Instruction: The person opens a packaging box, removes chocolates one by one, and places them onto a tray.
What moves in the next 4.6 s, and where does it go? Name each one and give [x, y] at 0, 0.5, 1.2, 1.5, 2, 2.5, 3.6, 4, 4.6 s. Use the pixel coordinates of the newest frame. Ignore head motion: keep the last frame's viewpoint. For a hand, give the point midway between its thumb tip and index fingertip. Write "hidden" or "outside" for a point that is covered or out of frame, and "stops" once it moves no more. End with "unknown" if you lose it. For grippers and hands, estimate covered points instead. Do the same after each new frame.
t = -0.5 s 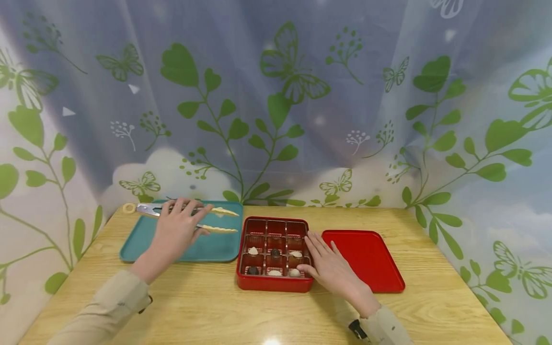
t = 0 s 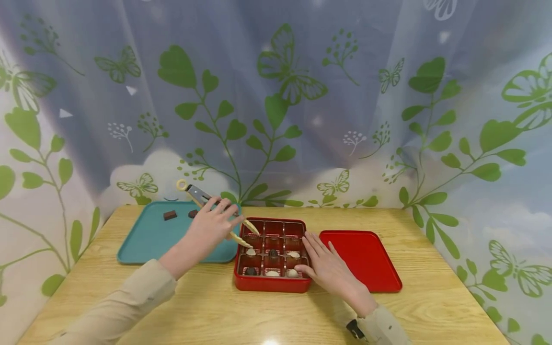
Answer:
cream-tipped metal tongs: [217, 213] [241, 213] [236, 218] [214, 220] [186, 221] [126, 221] [114, 223] [142, 227] [212, 219]
white heart-shaped chocolate: [251, 252] [251, 252] [255, 250] [254, 243] [239, 234] [186, 223] [167, 228] stops
left hand: [241, 225] [250, 222] [249, 230] [240, 230] [216, 224] [165, 219] [157, 220] [184, 224] [242, 225]

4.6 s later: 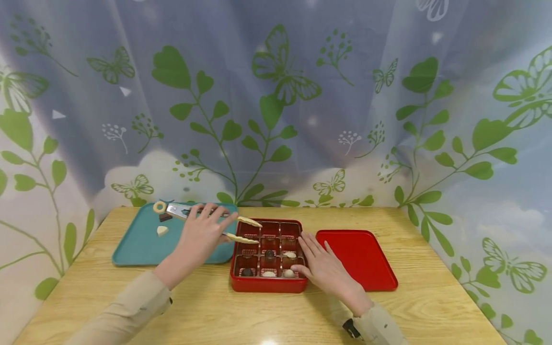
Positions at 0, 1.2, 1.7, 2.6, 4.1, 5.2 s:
cream-tipped metal tongs: [208, 219] [260, 217] [232, 218] [150, 214] [161, 224] [257, 221]
dark oval chocolate: [269, 255] [269, 255] [273, 243] [207, 220] [190, 228] [190, 228]
left hand: [238, 226] [269, 229] [256, 226] [185, 214] [198, 223] [275, 229]

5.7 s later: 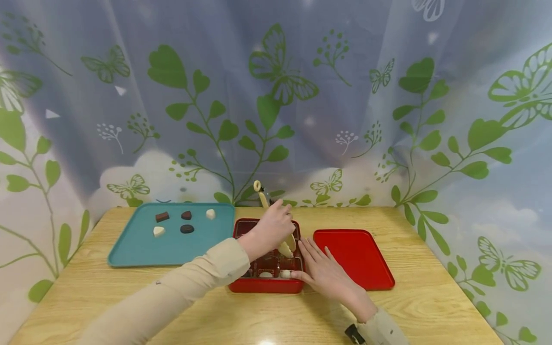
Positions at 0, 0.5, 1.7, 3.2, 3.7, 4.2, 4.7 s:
cream-tipped metal tongs: [273, 219] [266, 222] [175, 212] [173, 224] [194, 236] [218, 233] [227, 236]
white oval chocolate: [289, 254] [290, 252] [228, 217] [216, 226] stops
left hand: [282, 228] [279, 233] [206, 210] [205, 222] [224, 243] [237, 242] [241, 243]

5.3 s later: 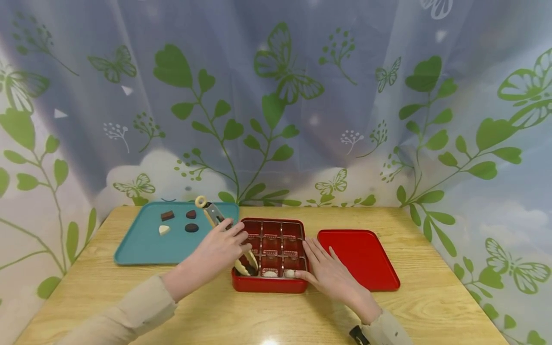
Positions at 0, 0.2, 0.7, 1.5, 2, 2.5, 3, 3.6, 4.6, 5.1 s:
cream-tipped metal tongs: [226, 237] [215, 236] [191, 238] [92, 237] [96, 238] [105, 240] [151, 236] [213, 233] [261, 236] [239, 235]
dark teardrop chocolate: [250, 270] [252, 266] [247, 250] [165, 234] [157, 247] stops
left hand: [243, 244] [237, 245] [220, 239] [140, 232] [138, 237] [156, 234] [191, 236] [243, 240] [272, 244] [260, 245]

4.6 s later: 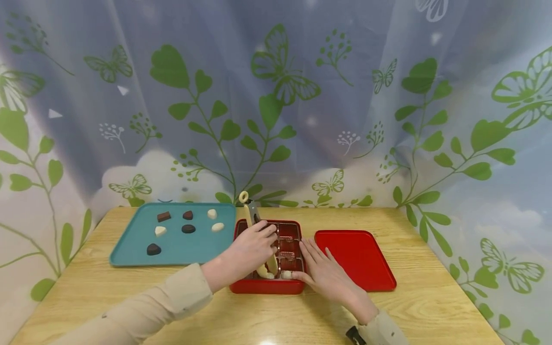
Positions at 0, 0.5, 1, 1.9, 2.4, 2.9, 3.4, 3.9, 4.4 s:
cream-tipped metal tongs: [258, 237] [236, 236] [214, 232] [134, 227] [137, 227] [162, 226] [216, 223] [262, 229] [283, 234]
white oval chocolate: [269, 275] [271, 268] [266, 253] [188, 242] [185, 247] stops
left hand: [269, 245] [257, 246] [242, 238] [174, 229] [174, 229] [200, 230] [246, 230] [279, 236] [293, 242]

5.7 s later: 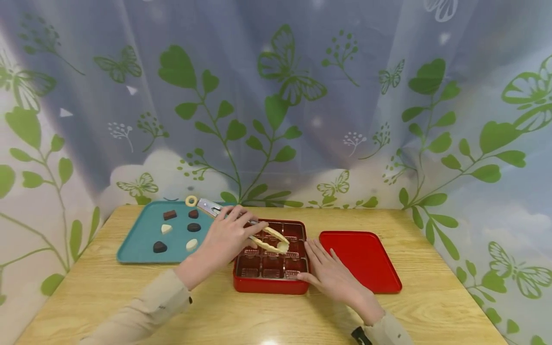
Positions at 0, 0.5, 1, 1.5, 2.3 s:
cream-tipped metal tongs: [239, 223] [181, 218] [174, 229] [166, 233] [161, 278]
round white chocolate: [283, 246] [232, 230] [218, 245] stops
left hand: [263, 231] [214, 221] [204, 230] [199, 233] [191, 270]

